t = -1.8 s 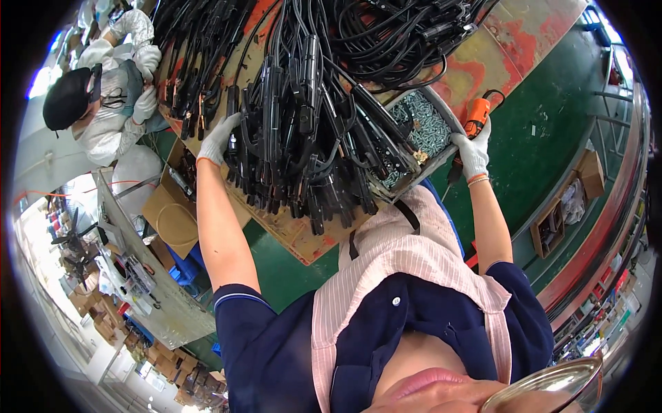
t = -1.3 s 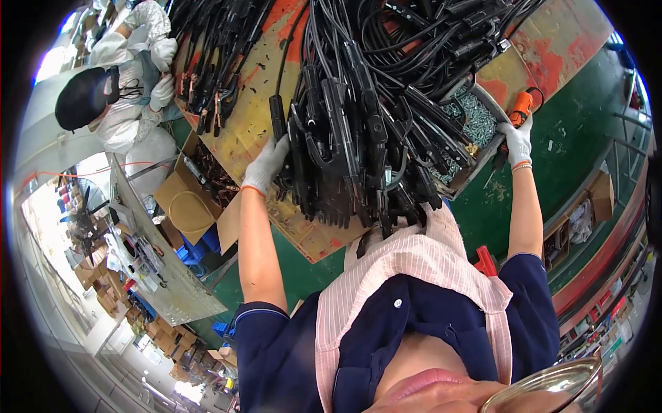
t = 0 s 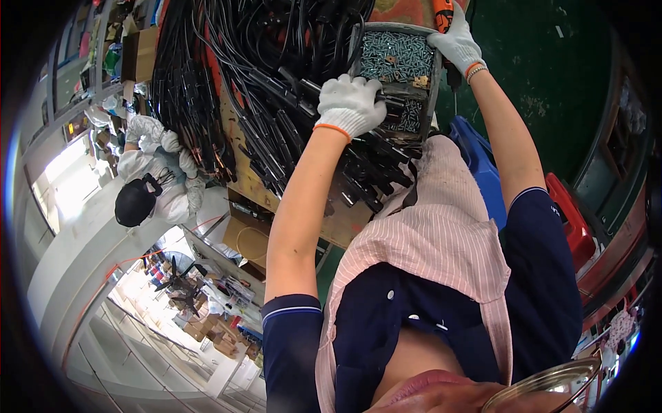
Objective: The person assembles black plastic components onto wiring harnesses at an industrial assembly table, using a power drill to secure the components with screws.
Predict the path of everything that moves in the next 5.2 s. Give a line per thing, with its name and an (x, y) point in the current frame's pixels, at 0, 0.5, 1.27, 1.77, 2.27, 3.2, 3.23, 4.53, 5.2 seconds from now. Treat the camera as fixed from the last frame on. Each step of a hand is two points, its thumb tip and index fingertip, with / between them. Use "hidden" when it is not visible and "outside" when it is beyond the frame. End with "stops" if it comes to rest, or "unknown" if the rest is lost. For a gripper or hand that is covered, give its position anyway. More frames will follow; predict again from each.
orange and black power drill: (446, 31) (449, 34) (491, 52) (498, 69) (529, 76) (497, 183) (499, 185) (495, 131) hidden
gray divided tray of screws: (395, 77) (398, 79) (431, 73) (431, 57) (427, 73) (272, 200) (271, 199) (262, 195) (262, 195)
bundle of black cables with holder handles: (321, 129) (312, 131) (309, 144) stops
left hand: (388, 102)/(370, 85) (378, 114)/(351, 112) (406, 113)/(370, 111) (396, 76)/(368, 76) (387, 116)/(372, 90) (286, 224)/(285, 217) (285, 223)/(284, 216) (315, 236)/(326, 232) (351, 214)/(346, 205)
right hand: (436, 36)/(460, 4) (439, 36)/(461, 3) (480, 49)/(491, 33) (487, 60)/(494, 53) (525, 57)/(521, 45) (501, 169)/(493, 154) (503, 170)/(494, 155) (485, 110)/(478, 112) (477, 194)/(471, 188)

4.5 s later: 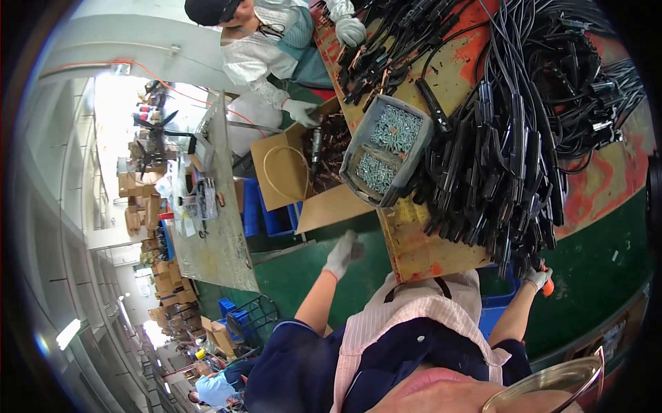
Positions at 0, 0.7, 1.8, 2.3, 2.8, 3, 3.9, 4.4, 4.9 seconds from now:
orange and black power drill: (546, 283) hidden (342, 232) (320, 230) (302, 247) (298, 246) (330, 290) (418, 283) (454, 263)
blue plastic stool: (499, 299) (499, 299) (499, 299) (484, 294) (420, 262) (401, 261) (371, 241) stops
open cardboard box of copper clamps: (316, 165) (316, 165) (316, 165) (316, 165) (316, 165) (316, 165) (316, 165) (316, 165) (324, 134)
left hand: (353, 231)/(360, 237) (387, 240)/(389, 229) (329, 246)/(328, 239) (317, 249)/(316, 240) (303, 268)/(303, 258) (297, 267)/(297, 258) (306, 284)/(318, 271) (267, 171)/(264, 161) (281, 158)/(282, 153)
right hand: (553, 264)/(547, 260) (481, 313)/(479, 305) (450, 325)/(445, 318) (472, 322)/(476, 308) (399, 284)/(396, 272) (383, 278)/(376, 267) (321, 292)/(337, 282) (429, 278)/(428, 275) (459, 248)/(466, 252)

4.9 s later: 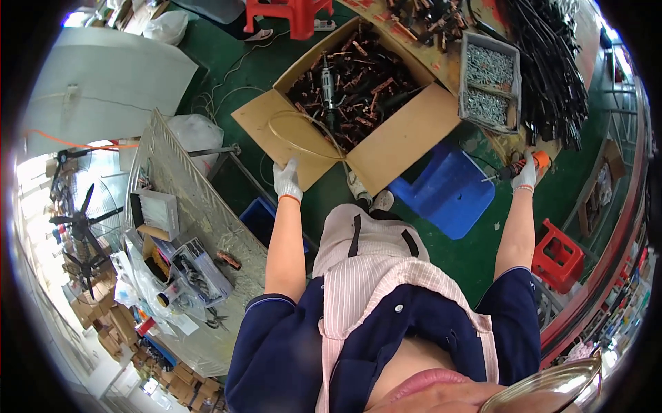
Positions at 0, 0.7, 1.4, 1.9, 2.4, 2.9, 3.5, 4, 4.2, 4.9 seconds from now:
orange and black power drill: (528, 163) (497, 162) (510, 155) (517, 161) (519, 182) (519, 184) (517, 185) (516, 187) (519, 186) (514, 189)
open cardboard box of copper clamps: (350, 98) (339, 85) (337, 86) (271, 33) stops
left hand: (294, 156)/(287, 151) (283, 154)/(279, 153) (284, 162)/(282, 161) (261, 136)/(257, 140) (379, 33)/(379, 20) (417, 75)/(435, 77) (418, 85)/(438, 92) (411, 89)/(430, 97) (412, 89)/(431, 97) (394, 75)/(409, 81)
right hand: (528, 149)/(529, 151) (524, 143)/(529, 147) (520, 142)/(520, 146) (519, 148)/(524, 153) (523, 168)/(525, 174) (522, 174)/(524, 184) (522, 176)/(523, 187) (519, 177)/(520, 187) (522, 176)/(523, 186) (514, 178)/(517, 188)

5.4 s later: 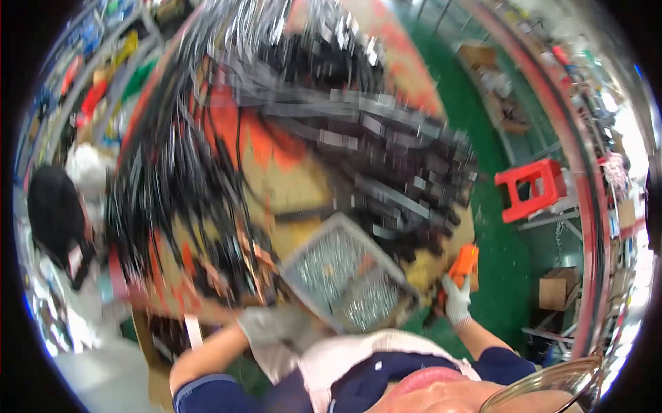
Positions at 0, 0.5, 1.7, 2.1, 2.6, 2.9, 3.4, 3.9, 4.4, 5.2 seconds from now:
orange and black power drill: (456, 277) (457, 279) (435, 306) (409, 336) (357, 340) (315, 279) (277, 286) stops
gray divided tray of screws: (346, 279) (346, 279) (353, 279) (348, 293) (326, 300) stops
black and copper clamp on cable: hidden (269, 285) (269, 285) (269, 285) (264, 273) (270, 270) (202, 285) (200, 274) (217, 247) (214, 242)
left hand: (295, 314)/(307, 306) (296, 328)/(296, 317) (394, 297)/(398, 276) (348, 328)/(341, 321) (291, 290)/(278, 279) (298, 288)/(283, 287) (215, 301)/(214, 302) (207, 283)/(182, 267) (268, 269)/(253, 248) (241, 258)/(233, 240)
right hand: (448, 277)/(457, 269) (445, 273)/(453, 264) (433, 297)/(439, 285) (418, 315)/(425, 302) (379, 314)/(414, 266) (346, 275)/(361, 226) (271, 253)/(276, 217) (241, 320)/(243, 299) (268, 231)/(280, 219) (284, 256)/(292, 234)

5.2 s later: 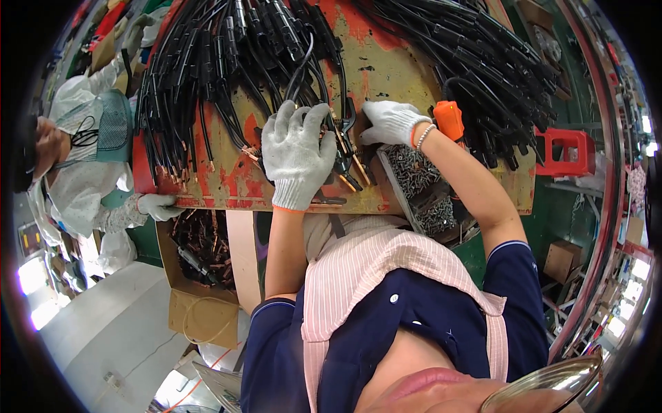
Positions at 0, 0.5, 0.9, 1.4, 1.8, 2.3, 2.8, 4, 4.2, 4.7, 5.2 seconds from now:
gray divided tray of screws: (424, 191) (424, 191) (424, 191) (427, 180) (428, 189) (427, 192) (413, 174) (414, 168) stops
black and copper clamp on cable: (297, 112) (297, 122) (296, 131) stops
black holder handle on cable: hidden (383, 153) (364, 134) (350, 178) (346, 183) (341, 186) (345, 185) (324, 42) (343, 73) (348, 109) (360, 87)
black plastic cover piece: hidden hidden (358, 148) (335, 119) (331, 122) (331, 135) (332, 132) (300, 113) (317, 105) (319, 88) hidden
left hand: (328, 132)/(323, 109) (329, 130)/(321, 106) (378, 150)/(365, 152) (359, 136)/(354, 133) (352, 140)/(347, 136) (351, 153)/(347, 149) (350, 151)/(347, 144) (320, 126)/(311, 118) (332, 120)/(311, 94) (329, 89)/(306, 63) (364, 109)/(352, 88)
right hand: (365, 140)/(373, 120) (375, 109)/(375, 101) (393, 118)/(385, 93) (477, 202)/(482, 184) (476, 219)/(483, 205) (473, 226)/(479, 213) (471, 207)/(478, 195) (308, 42)/(305, 44) (315, 26)/(311, 33) (333, 33)/(335, 42) (359, 23)/(357, 36)

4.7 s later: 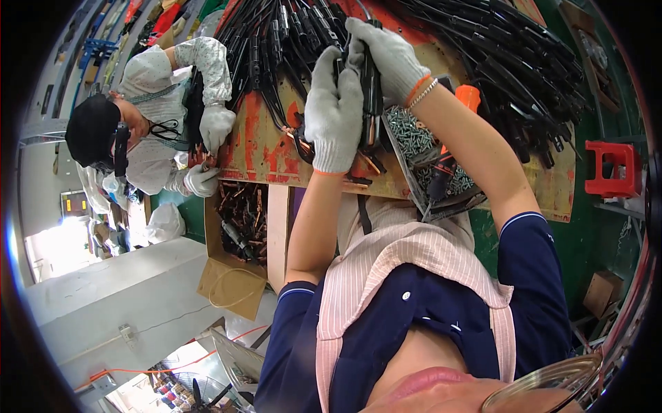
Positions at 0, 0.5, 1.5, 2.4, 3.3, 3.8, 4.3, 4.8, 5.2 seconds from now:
orange and black power drill: (451, 150) (451, 150) (456, 134) outside (543, 221) (531, 194) (526, 194) (531, 197) (556, 189)
black holder handle on cable: (369, 93) (376, 72) (415, 95) (410, 98) (418, 117) (420, 142) (420, 144) (427, 138) (428, 128)
left hand: (345, 72)/(328, 53) (379, 90)/(371, 74) (420, 120)/(422, 133) (416, 88)/(418, 109) (437, 136)/(435, 140) (412, 123)/(437, 148) (405, 120)/(440, 148) (406, 115)/(442, 139) (408, 114)/(438, 134)
right hand: (349, 27)/(355, 35) (367, 17)/(369, 29) (441, 141)/(487, 109) outside (554, 220)/(583, 194) (545, 190)/(564, 164) (532, 191)/(554, 159) (539, 191)/(557, 165) (591, 178)/(594, 165)

